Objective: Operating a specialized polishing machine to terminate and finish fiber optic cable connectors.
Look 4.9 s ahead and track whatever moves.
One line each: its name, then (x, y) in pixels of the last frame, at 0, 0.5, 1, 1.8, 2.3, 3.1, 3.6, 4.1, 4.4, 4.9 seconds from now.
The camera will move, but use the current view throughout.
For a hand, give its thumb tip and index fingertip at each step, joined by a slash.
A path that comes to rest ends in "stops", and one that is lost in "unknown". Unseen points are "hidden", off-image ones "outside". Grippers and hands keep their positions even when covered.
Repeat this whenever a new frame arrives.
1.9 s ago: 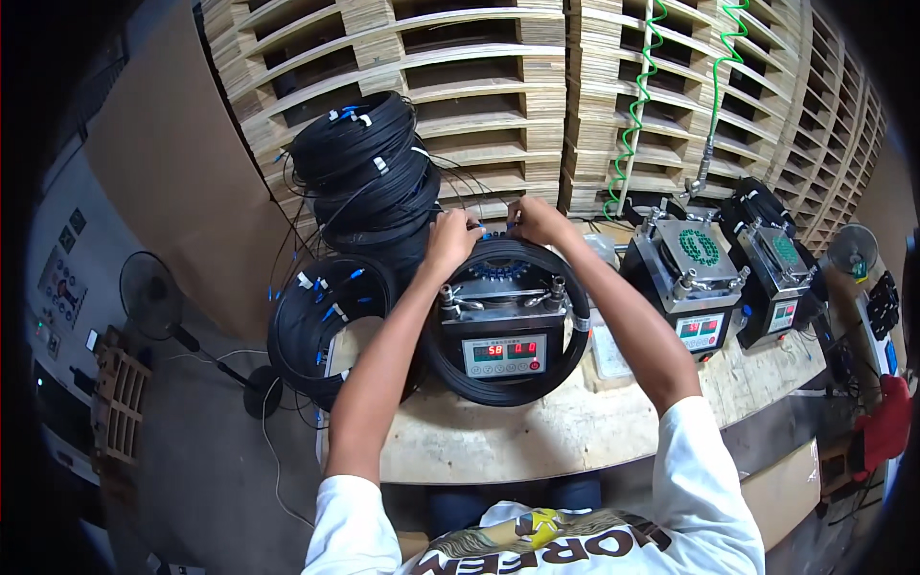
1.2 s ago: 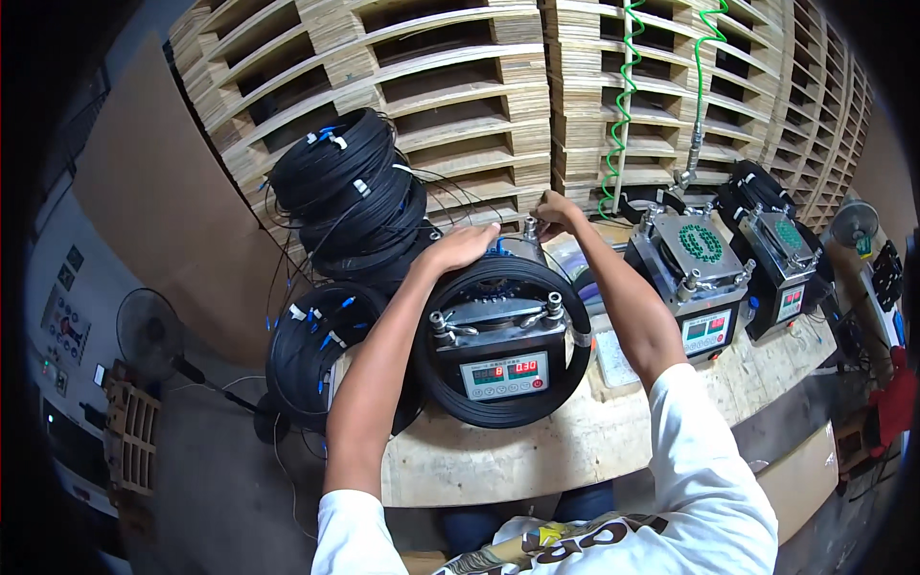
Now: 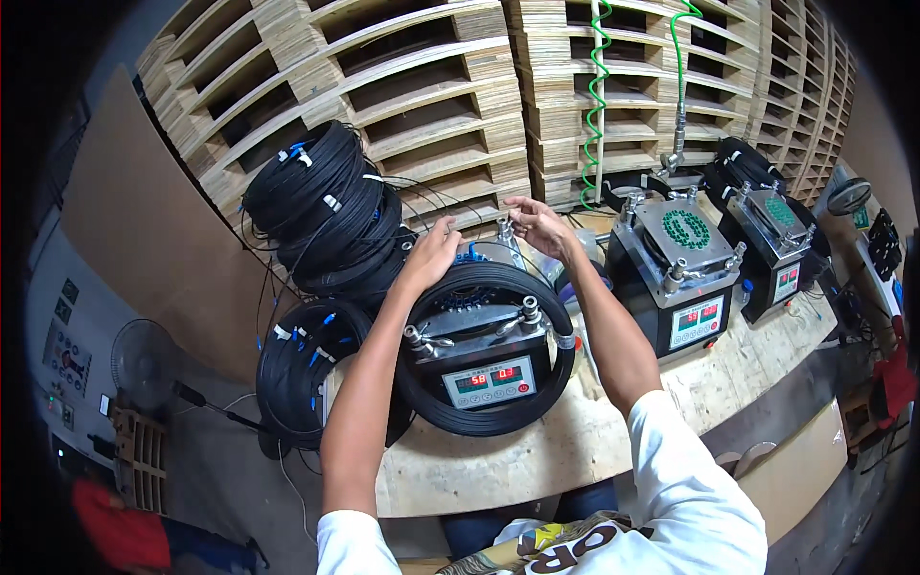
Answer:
metal clamp lever: (434, 345) (434, 345) (434, 345) (434, 345) (434, 345) (417, 354) (412, 349) (404, 358) (406, 349) (407, 344)
metal clamp lever: hidden (425, 245) (415, 250) (425, 250) (394, 262) stops
metal clamp lever: (506, 224) (517, 222) (515, 222) (527, 218) (499, 222) (523, 216) (530, 212) (516, 219) (522, 216) (503, 230)
left hand: (457, 231)/(453, 219) (428, 201)/(443, 216) (417, 220)/(421, 224) (400, 234)/(414, 244) (412, 238)/(409, 237) (438, 358)/(432, 353) (414, 351)/(409, 337) (407, 353)/(394, 329) (406, 349)/(404, 330) (403, 348)/(406, 344)
right hand: (512, 211)/(506, 201) (504, 240)/(519, 191) (508, 242)/(519, 196) (515, 238)/(528, 197) (513, 237)/(526, 199) (510, 231)/(527, 197) (510, 230)/(529, 196) (508, 230)/(526, 198) (516, 227)/(530, 199) (503, 348)/(510, 316)

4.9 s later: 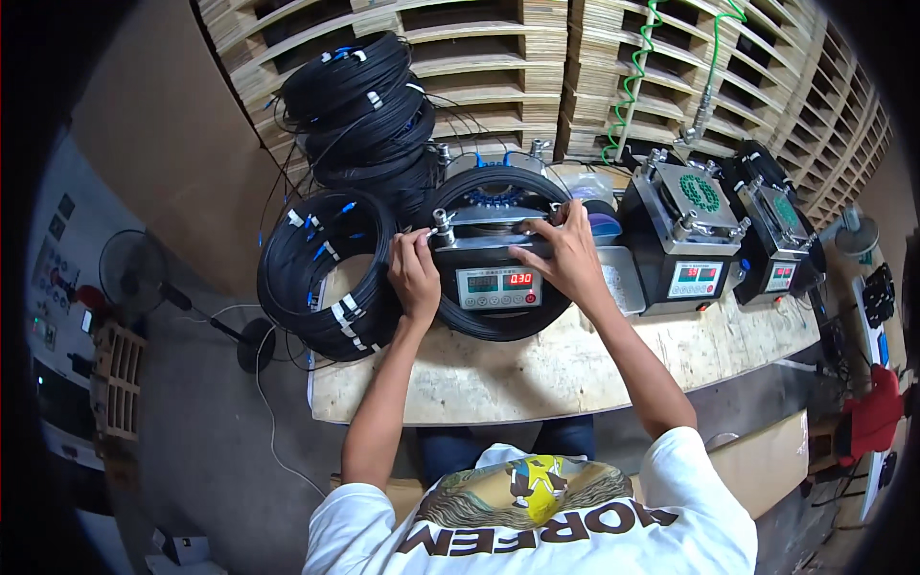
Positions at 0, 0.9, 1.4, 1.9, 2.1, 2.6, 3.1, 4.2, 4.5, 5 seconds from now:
metal clamp lever: (551, 220) (569, 229) stops
left hand: (426, 236)/(429, 234) (424, 239)/(426, 233) (423, 238)/(425, 232) (423, 237)/(426, 230) (424, 234)/(427, 227) (424, 237)/(427, 230) (424, 235)/(415, 234) (440, 145)/(441, 155) (435, 153)/(441, 165) (456, 144)/(448, 160)
right hand: (524, 249)/(536, 222) (577, 227)/(586, 224) (571, 232)/(583, 234) (557, 253)/(571, 241) (528, 295)/(533, 278) (535, 296)/(526, 281) (570, 237)/(587, 226) (550, 138)/(551, 152) stops

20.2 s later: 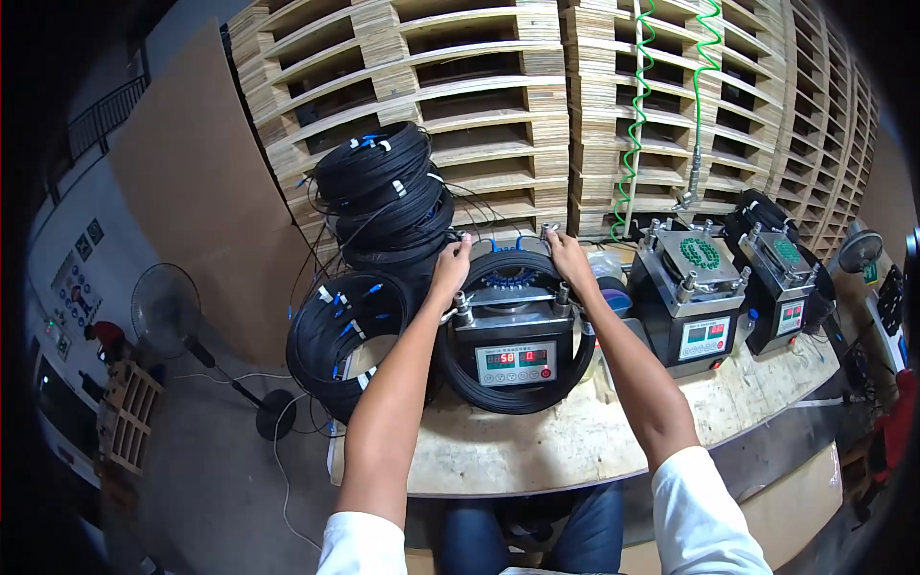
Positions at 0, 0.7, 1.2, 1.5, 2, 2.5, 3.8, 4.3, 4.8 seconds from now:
left hand: (470, 235)/(466, 245) (469, 234)/(465, 248) (467, 231)/(452, 239) (448, 228)/(432, 240) (449, 224)/(430, 232) (448, 226)/(427, 232) (449, 228)/(431, 235) (454, 230)/(435, 234) (455, 229)/(440, 232)
right hand: (552, 228)/(555, 237) (552, 227)/(554, 237) (560, 219)/(558, 228) (557, 219)/(558, 225) (567, 217)/(573, 211) (567, 217)/(569, 210) (561, 220)/(559, 216) stops

